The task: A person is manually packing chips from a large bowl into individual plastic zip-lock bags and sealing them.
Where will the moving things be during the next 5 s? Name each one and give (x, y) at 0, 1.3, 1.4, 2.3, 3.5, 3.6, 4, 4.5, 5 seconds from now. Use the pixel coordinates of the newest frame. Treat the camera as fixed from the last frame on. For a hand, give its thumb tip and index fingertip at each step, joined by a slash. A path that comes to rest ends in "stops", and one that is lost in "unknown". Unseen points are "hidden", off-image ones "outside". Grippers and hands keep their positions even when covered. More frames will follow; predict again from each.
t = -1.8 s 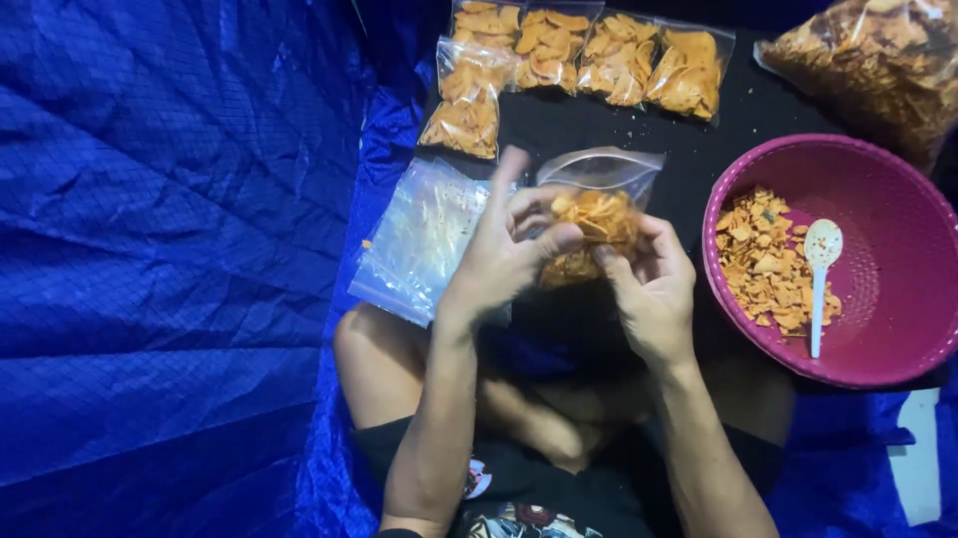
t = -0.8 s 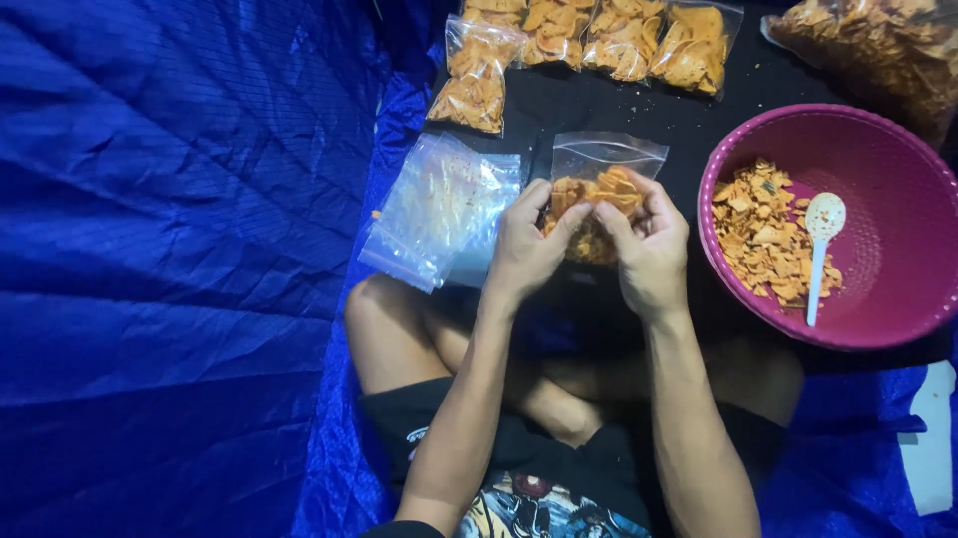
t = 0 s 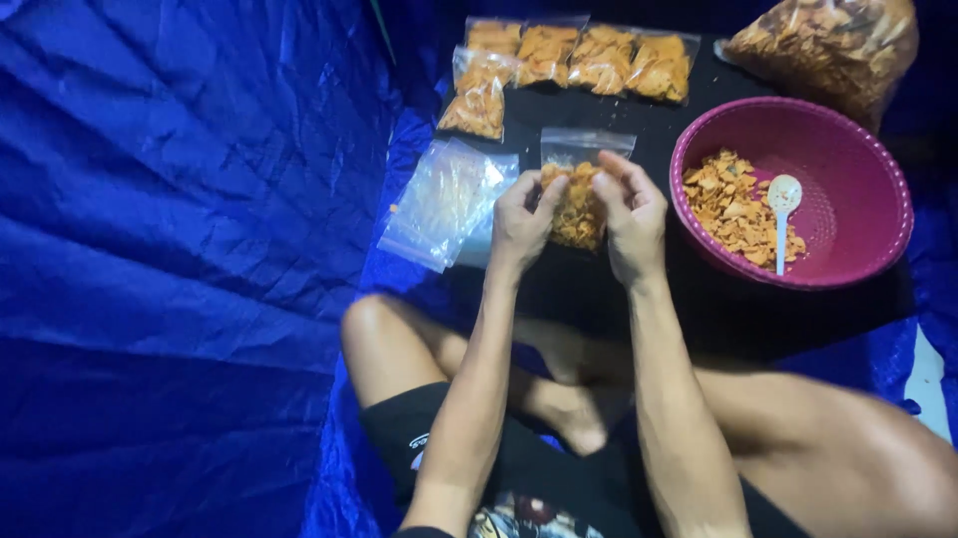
clear zip-lock bag of chips: (579, 194) (587, 159) (563, 170) (530, 205) (589, 230) (590, 234) (591, 243) (594, 231) (602, 241)
left hand: (567, 182)/(563, 189) (572, 181)/(554, 165) (544, 178)/(537, 172) (501, 168)/(493, 172) (565, 186)/(555, 174) (569, 207)/(556, 189) (579, 202)/(566, 208) (568, 174)/(562, 177) (589, 220)/(616, 181)
right hand: (591, 179)/(599, 155) (604, 168)/(625, 149) (604, 170)/(618, 167) (577, 200)/(573, 210) (614, 277)/(606, 280) (613, 279)/(603, 284) (611, 286)/(603, 291) (620, 278)/(612, 281) (618, 271)/(612, 274)

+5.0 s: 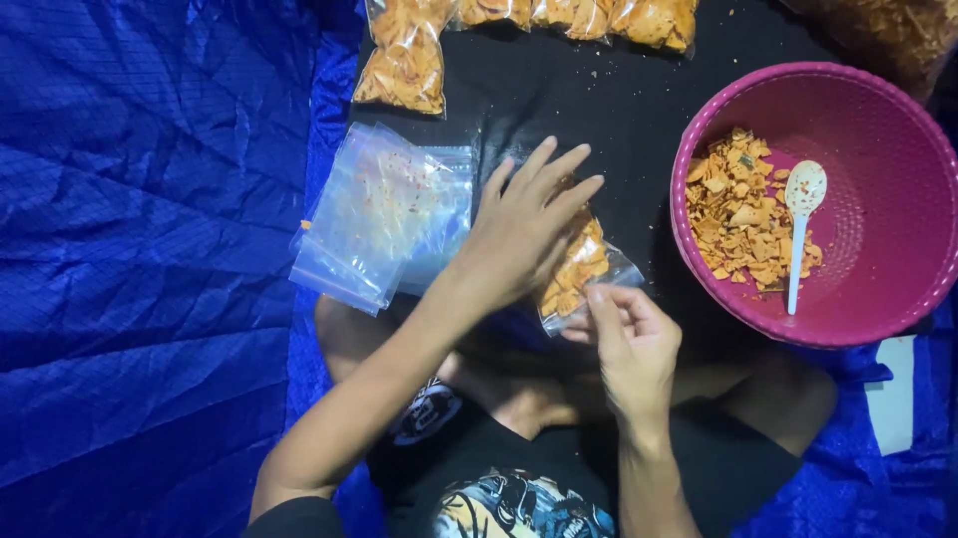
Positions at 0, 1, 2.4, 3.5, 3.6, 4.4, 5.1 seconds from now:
clear zip-lock bag of chips: (576, 262) (550, 204) (571, 215) (580, 203) (566, 195) (557, 184) (530, 208)
white plastic spoon: (799, 223) (799, 223) (905, 229) (860, 219) (826, 203) (625, 141) (792, 282)
left hand: (562, 228)/(598, 181) (569, 200)/(541, 188) (734, 222)/(691, 147) (620, 240)/(600, 133) (590, 239)/(570, 117) (583, 202)/(551, 103) (706, 242)/(712, 188)
right hand: (596, 295)/(589, 293) (592, 197)/(614, 167) outside (947, 239)/(931, 227) (914, 223)/(893, 209) (686, 155)/(660, 139) (857, 321)/(869, 314)

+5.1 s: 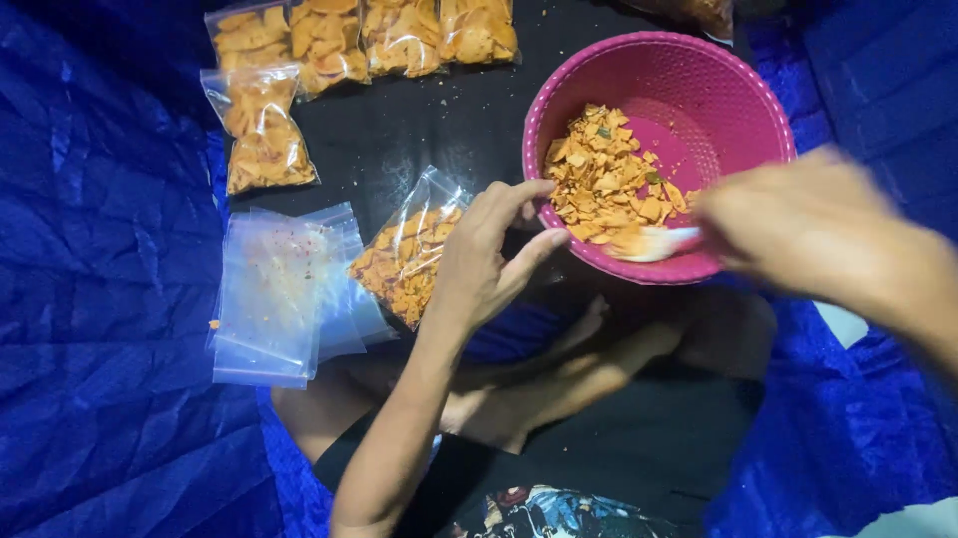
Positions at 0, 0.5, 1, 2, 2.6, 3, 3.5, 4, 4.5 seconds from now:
clear zip-lock bag of chips: (410, 251) (410, 251) (410, 251) (410, 251) (447, 231) (458, 219) (463, 228) (462, 227) (437, 230)
white plastic spoon: (671, 239) (712, 122) (706, 163) (684, 142) (647, 129) (615, 152) (631, 154) (581, 174) (613, 133)
left hand: (565, 237)/(551, 188) (563, 232)/(557, 182) (567, 230)/(565, 181) (525, 243)/(495, 179) (487, 242)/(431, 146) (495, 234)/(442, 145) (495, 249)/(435, 148) (488, 242)/(429, 153) (472, 246)/(391, 153)
right hand: (736, 256)/(745, 246) (787, 125)/(786, 134) (756, 171)/(747, 166) (739, 146)/(722, 144) (694, 131)/(685, 128) (656, 154)/(648, 153) (689, 162)/(673, 154) (641, 173)/(625, 163) (682, 149)/(662, 121)

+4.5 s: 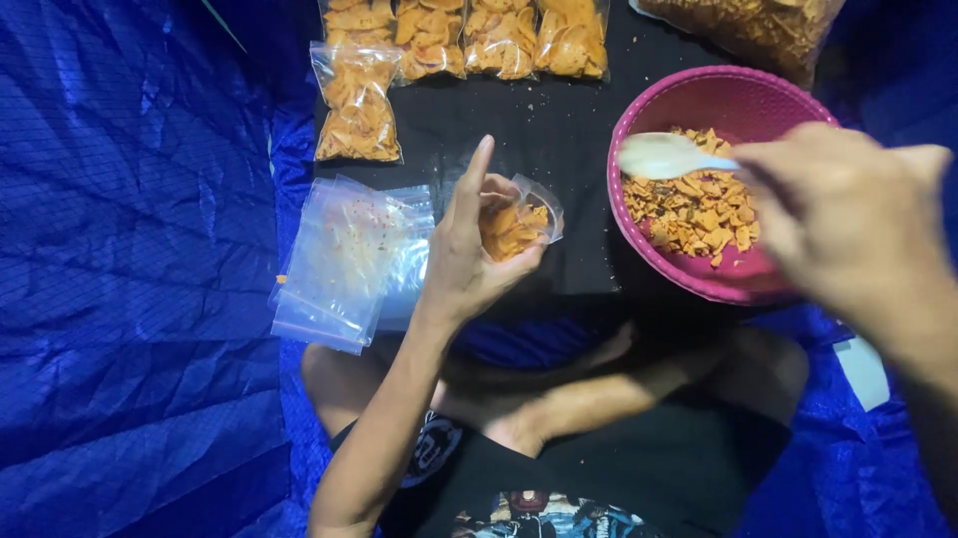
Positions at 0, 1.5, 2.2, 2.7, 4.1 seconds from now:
clear zip-lock bag of chips: (513, 224) (481, 232) (445, 225) (460, 236) (516, 245)
white plastic spoon: (696, 160) (762, 200) stops
left hand: (538, 246)/(487, 144) (502, 237)/(484, 206) (459, 233)/(385, 193) (482, 260)/(441, 216) (502, 234)/(473, 198)
right hand: (763, 184)/(747, 155) (513, 196)/(521, 151) (482, 248)/(515, 170) (499, 275)/(521, 219) (531, 241)/(535, 216)

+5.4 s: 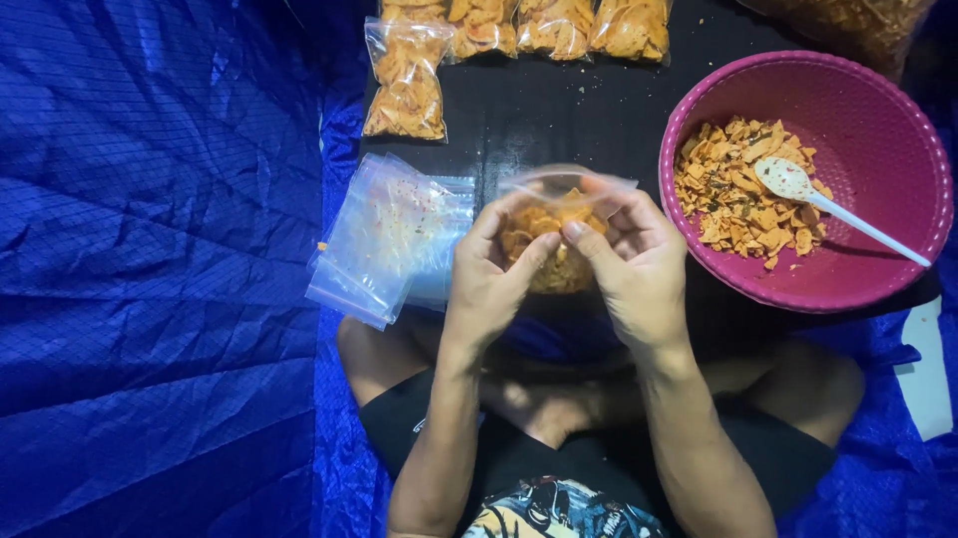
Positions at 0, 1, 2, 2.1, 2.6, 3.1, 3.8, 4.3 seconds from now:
clear zip-lock bag of chips: (554, 235) (560, 238) (558, 244) (562, 245) (572, 251) (560, 234) (659, 234) (648, 226)
white plastic spoon: (820, 202) (820, 202) (820, 202) (820, 202) (820, 202) (820, 202) (851, 180) (840, 178)
left hand: (567, 240)/(550, 194) (566, 231)/(550, 179) (572, 222)/(565, 213) (581, 226)/(572, 214) (562, 208)/(575, 204) (550, 196)/(554, 189) (663, 186)/(666, 140) (702, 282)/(653, 138)
right hand: (563, 223)/(584, 177) (567, 229)/(582, 194) (573, 228)/(571, 216) (579, 226)/(580, 213) (593, 214)/(585, 220) (577, 229)/(591, 192) (901, 210)/(891, 215) (893, 206)/(870, 198)

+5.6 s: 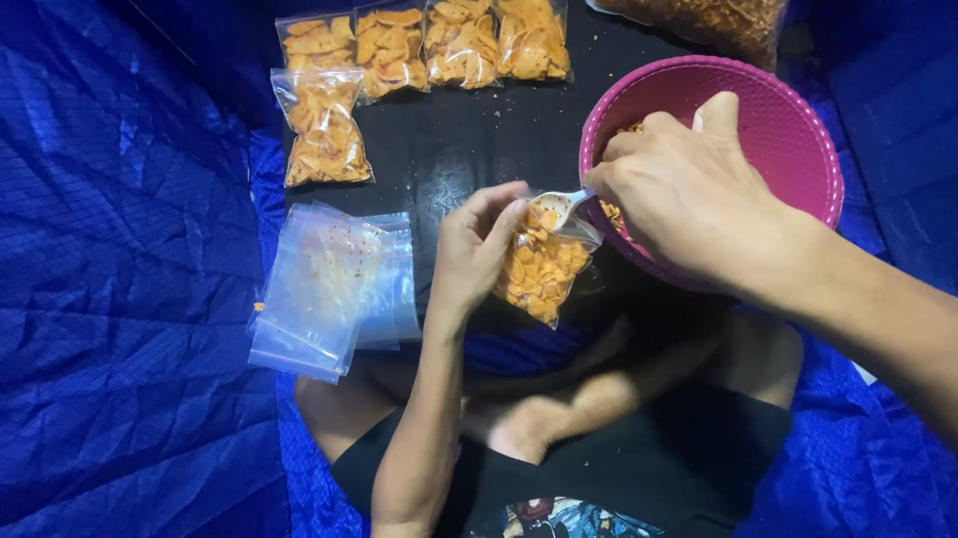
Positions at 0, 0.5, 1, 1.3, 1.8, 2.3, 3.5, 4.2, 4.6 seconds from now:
clear zip-lock bag of chips: (542, 260) (531, 258) (527, 246) (513, 248) (477, 253) (481, 240) (476, 231) (474, 238) (480, 233)
white plastic spoon: (572, 200) (563, 166) (733, 201) stops
left hand: (520, 209)/(527, 193) (497, 191)/(507, 184) (487, 181)/(497, 176) (472, 188)/(479, 182) (422, 207)/(430, 200) (477, 217)/(472, 212) (471, 231)/(450, 192) (461, 222)/(458, 211) (448, 205)/(462, 201)
right hand: (622, 188)/(603, 187) (616, 165)/(588, 138) (796, 194)/(794, 138) (807, 82)/outside (501, 255)/(538, 159) (495, 216)/(495, 194) (489, 213)/(491, 190) (484, 217)/(488, 205) (494, 200)/(491, 193)

